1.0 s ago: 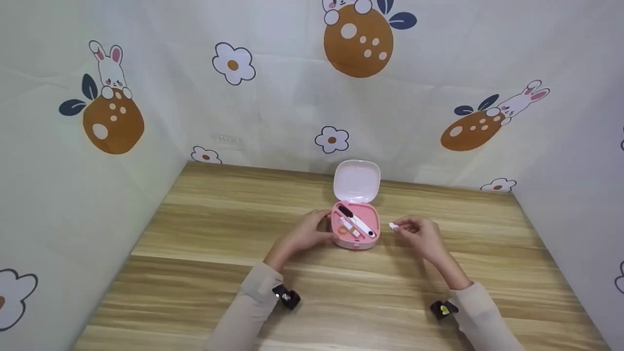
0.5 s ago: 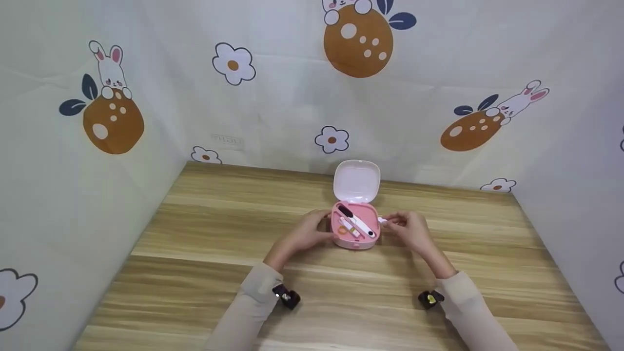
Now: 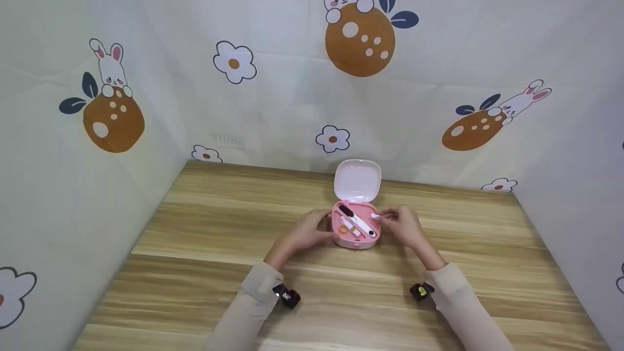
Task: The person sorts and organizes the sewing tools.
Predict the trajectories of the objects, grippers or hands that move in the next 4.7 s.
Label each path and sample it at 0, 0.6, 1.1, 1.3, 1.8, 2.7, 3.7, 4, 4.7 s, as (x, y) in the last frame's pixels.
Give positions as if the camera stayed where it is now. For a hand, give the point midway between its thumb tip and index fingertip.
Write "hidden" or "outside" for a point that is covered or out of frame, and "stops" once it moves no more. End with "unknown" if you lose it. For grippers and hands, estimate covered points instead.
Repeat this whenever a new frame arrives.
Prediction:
left hand: (333, 226) (333, 225) (333, 226) (333, 225) (333, 226) (334, 222) (334, 187) (336, 181) (345, 179)
right hand: (374, 220) (369, 220) (369, 221) (368, 221) (366, 220) (368, 216) (378, 191) (377, 184) (372, 179)

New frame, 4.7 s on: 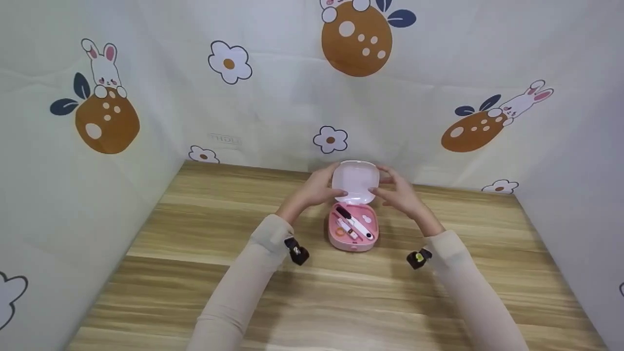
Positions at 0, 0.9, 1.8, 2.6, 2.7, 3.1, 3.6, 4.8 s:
pink sewing box with white hinged lid: (354, 209) (355, 209) (355, 213) (355, 220) stops
left hand: (342, 180) (342, 180) (344, 187) (344, 196) (344, 197) (344, 203) (346, 210) (342, 224)
right hand: (370, 180) (369, 179) (374, 186) (374, 198) (374, 200) (371, 206) (368, 215) (362, 227)

